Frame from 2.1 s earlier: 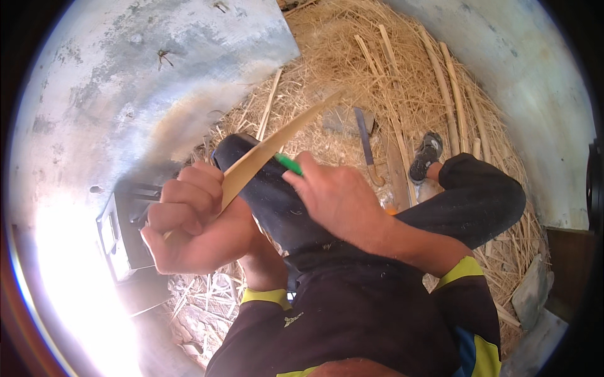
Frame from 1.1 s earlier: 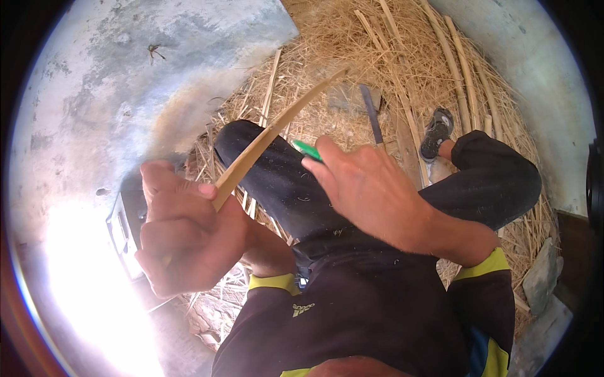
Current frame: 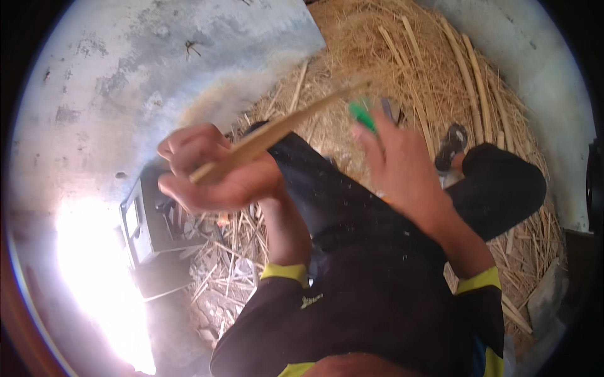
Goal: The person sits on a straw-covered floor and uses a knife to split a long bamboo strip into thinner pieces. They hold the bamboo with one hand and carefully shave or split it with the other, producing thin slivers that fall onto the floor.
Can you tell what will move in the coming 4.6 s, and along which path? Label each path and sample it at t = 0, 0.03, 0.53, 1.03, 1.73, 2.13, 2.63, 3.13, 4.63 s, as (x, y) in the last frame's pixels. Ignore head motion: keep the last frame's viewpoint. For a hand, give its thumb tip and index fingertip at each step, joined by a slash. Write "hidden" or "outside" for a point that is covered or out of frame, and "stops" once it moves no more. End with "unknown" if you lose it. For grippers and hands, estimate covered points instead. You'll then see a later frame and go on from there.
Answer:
long flat bamboo strip: (288, 123) (295, 117) (293, 130) (294, 118) (312, 103) (309, 110) (321, 110) (321, 107) (315, 107)
green-handled knife: (354, 108) (341, 120) (288, 155) (322, 151) (334, 133) (348, 132) (316, 146) (331, 133) (320, 130)
left hand: (166, 180)/(213, 152) (166, 184)/(217, 151) (173, 187)/(231, 161) (170, 172)/(220, 147) (180, 156)/(229, 147) (181, 155)/(219, 145) (191, 159)/(220, 153) (186, 163)/(224, 162) (196, 171)/(222, 179)
right hand: (362, 137)/(366, 132) (350, 146)/(357, 139) (307, 178)/(325, 168) (332, 171)/(346, 165) (334, 166)/(351, 161) (350, 155)/(361, 150) (332, 164)/(345, 155) (333, 147)/(345, 141) (332, 140)/(342, 137)

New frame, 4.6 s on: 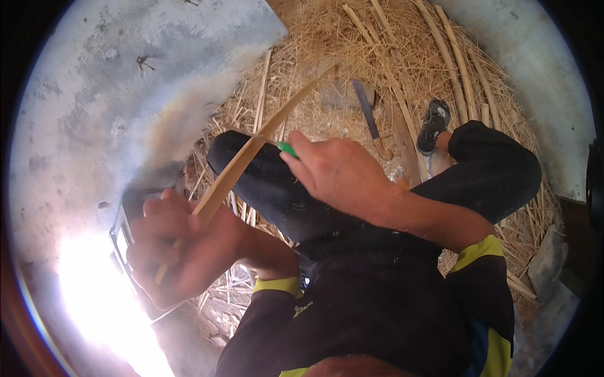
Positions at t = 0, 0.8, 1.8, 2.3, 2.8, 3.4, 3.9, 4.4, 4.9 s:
long flat bamboo strip: (260, 139) (270, 136) (268, 134) (261, 142) (262, 134) (232, 172) (233, 193) (239, 185) (249, 186)
green-handled knife: (280, 145) (324, 106) (306, 132) (301, 139) (292, 148) (283, 165) (295, 172) (314, 151) (308, 149)
left hand: (145, 258)/(174, 254) (146, 254)/(176, 250) (142, 264)/(180, 256) (152, 270)/(192, 256) (142, 254)/(181, 248) (169, 284)/(207, 261) (192, 297)/(232, 279) (185, 290)/(228, 275) (191, 298)/(231, 281)
right hand: (295, 156)/(307, 148) (327, 119)/(332, 113) (302, 155)/(316, 147) (302, 163)/(318, 154) (302, 154)/(316, 147) (288, 182)/(298, 170) (299, 177)/(312, 176) (311, 158)/(325, 162) (305, 160)/(315, 163)

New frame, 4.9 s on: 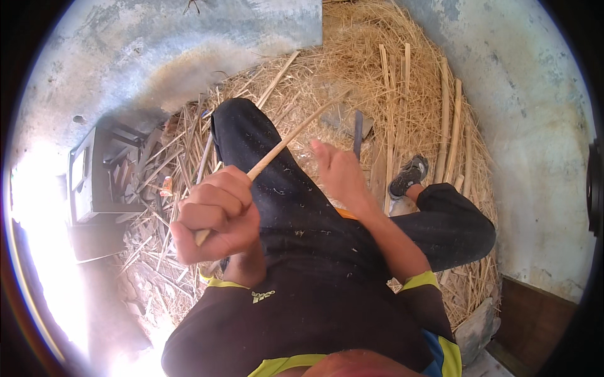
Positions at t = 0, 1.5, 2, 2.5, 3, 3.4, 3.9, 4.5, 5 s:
long flat bamboo strip: (283, 143) (277, 122) (281, 115) (287, 118) (286, 123) (284, 121) (277, 121) (270, 126) (277, 121)
green-handled knife: (314, 145) (313, 127) (305, 126) (282, 134) (296, 136) (293, 138) (283, 134) (313, 141) (304, 130)
left hand: (172, 230)/(218, 228) (147, 205)/(179, 211) (139, 207)/(175, 212) (145, 204)/(180, 213) (150, 212)/(192, 218) (147, 203)/(185, 210) (144, 201)/(179, 207) (148, 193)/(180, 205) (139, 189)/(175, 197)
right hand: (310, 152)/(313, 159) (307, 128)/(316, 145) (306, 125)/(311, 140) (289, 133)/(300, 143) (297, 135)/(311, 150) (295, 135)/(302, 146) (289, 141)/(300, 152) (297, 133)/(312, 147) (309, 128)/(319, 141)

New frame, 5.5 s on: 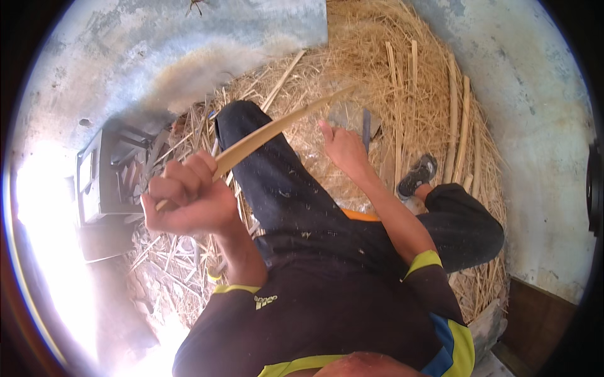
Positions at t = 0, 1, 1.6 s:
green-handled knife: (322, 124) (283, 135) (308, 132)
left hand: (143, 200)/(180, 204) (137, 189)/(164, 197) (143, 200)/(174, 208)
right hand: (316, 126)/(325, 146) (285, 139)/(300, 144) (303, 129)/(319, 144)

